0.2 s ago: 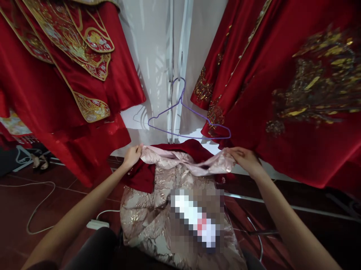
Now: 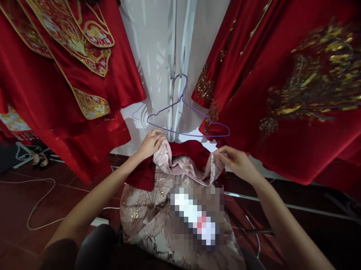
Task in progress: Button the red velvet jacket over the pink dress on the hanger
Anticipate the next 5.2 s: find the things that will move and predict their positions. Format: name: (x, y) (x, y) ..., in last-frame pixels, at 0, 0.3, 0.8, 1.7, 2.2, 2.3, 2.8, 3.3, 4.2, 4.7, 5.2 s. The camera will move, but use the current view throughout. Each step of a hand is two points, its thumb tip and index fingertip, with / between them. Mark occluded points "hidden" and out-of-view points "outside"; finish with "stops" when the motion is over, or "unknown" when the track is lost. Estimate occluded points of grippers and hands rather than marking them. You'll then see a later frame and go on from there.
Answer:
red velvet jacket: (186, 149) (186, 149) (186, 149) (186, 149) (186, 149) (186, 149) (186, 149) (186, 149) (148, 144) (154, 147) (172, 127)
pink brocade dress: (172, 187) (172, 187) (172, 185) (172, 187) (175, 185) (175, 184) (175, 185) (175, 184) (174, 186) (166, 196) (166, 196)
left hand: (164, 139)/(164, 142) (180, 141)/(181, 143) (179, 144)/(175, 148) (183, 145)/(179, 149) (154, 129)/(157, 134) (144, 130)/(146, 133) (142, 130)/(141, 138) (146, 129)/(140, 126) (158, 106)/(156, 109) (165, 122)/(159, 126) (160, 120)/(156, 120)
right hand: (217, 155)/(215, 157) (218, 138)/(215, 137) (244, 129)/(242, 129) (235, 121)/(233, 121) (220, 112)/(219, 115) (219, 111)/(221, 113) (221, 110)/(222, 113) (215, 115)/(216, 118) (215, 117)/(216, 124) (201, 126)/(207, 126) unknown

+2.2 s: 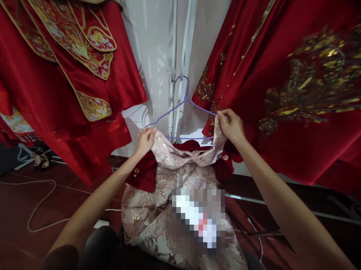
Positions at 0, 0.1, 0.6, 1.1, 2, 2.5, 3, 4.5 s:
red velvet jacket: (186, 146) (186, 146) (186, 146) (186, 146) (149, 146) (154, 148) (172, 129) (176, 126)
pink brocade dress: (175, 186) (175, 185) (175, 187) (175, 185) (174, 186) (166, 196) stops
left hand: (155, 131)/(157, 136) (145, 132)/(146, 135) (143, 132)/(141, 140) (147, 131)/(141, 128) (159, 109)/(157, 111) (165, 124)/(160, 128) (160, 122)/(157, 122) (161, 130)/(160, 130)
right hand: (219, 114)/(218, 117) (218, 114)/(220, 116) (220, 113)/(221, 115) (214, 117)/(215, 120) (214, 119)/(215, 126) (201, 128)/(207, 128) unknown

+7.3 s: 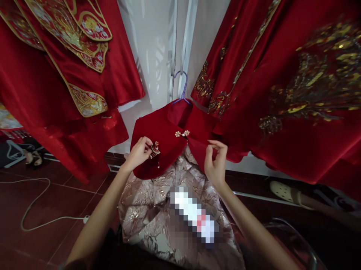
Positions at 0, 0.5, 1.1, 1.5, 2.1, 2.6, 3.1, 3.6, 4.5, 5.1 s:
left hand: (152, 151)/(154, 147) (156, 151)/(157, 148) (158, 152)/(160, 147) (159, 151)/(160, 146) (161, 150)/(161, 146) (162, 149)/(161, 143) (158, 148)/(159, 145) (160, 163)/(155, 156) (165, 174)/(164, 169) (164, 174)/(163, 169)
right hand: (208, 149)/(210, 142) (166, 150)/(164, 144) (166, 150)/(165, 144) (166, 147)/(163, 143) (166, 146)/(164, 142) (167, 146)/(165, 141) (164, 145)/(161, 142) (175, 156)/(169, 154) (183, 166)/(183, 164) (166, 170)/(167, 171)

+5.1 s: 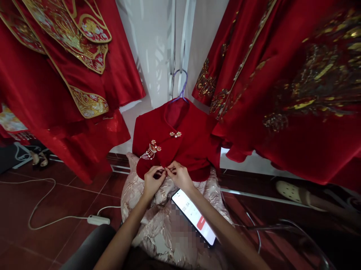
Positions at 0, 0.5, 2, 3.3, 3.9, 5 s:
left hand: (164, 173)/(164, 168) (164, 172)/(166, 169) (166, 172)/(165, 170) (158, 153)/(161, 156) (173, 148)/(171, 151) (168, 129)/(171, 122)
right hand: (167, 169)/(168, 170) (169, 168)/(168, 169) (172, 177)/(168, 170) (174, 176)/(176, 170) (177, 180)/(177, 173) unknown

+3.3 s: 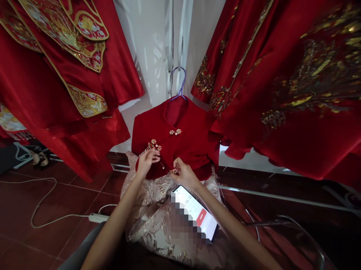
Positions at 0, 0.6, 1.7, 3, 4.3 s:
red velvet jacket: (175, 140) (176, 141) (179, 146) (142, 171) (141, 167)
pink brocade dress: (166, 205) (166, 205) (166, 205) (176, 185) (174, 189)
left hand: (157, 152)/(160, 154) (172, 146)/(170, 150) (167, 127)/(169, 121) (144, 164)/(145, 159) (184, 138)/(183, 140)

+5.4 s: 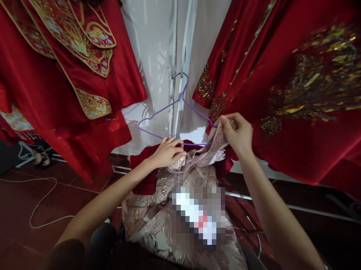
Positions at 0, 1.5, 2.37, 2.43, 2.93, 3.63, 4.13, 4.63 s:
red velvet jacket: (146, 165) (146, 165) (133, 141) (136, 138) (154, 145) (166, 132) (170, 132) (172, 143)
pink brocade dress: (174, 187) (175, 184) (170, 185) (170, 185) (166, 200) stops
left hand: (186, 154)/(183, 156) (157, 127)/(150, 117) (145, 109)/(144, 111) (151, 106)/(150, 108) (169, 113)/(169, 118) (163, 123)/(159, 123) (163, 123)/(161, 122) (163, 124)/(162, 127)
right hand: (223, 119)/(222, 121) (217, 115)/(217, 119) (216, 113)/(217, 118) (215, 114)/(216, 119) (205, 122)/(212, 126) (215, 114)/(217, 111) (201, 129)/(200, 131) (186, 132)/(191, 128)

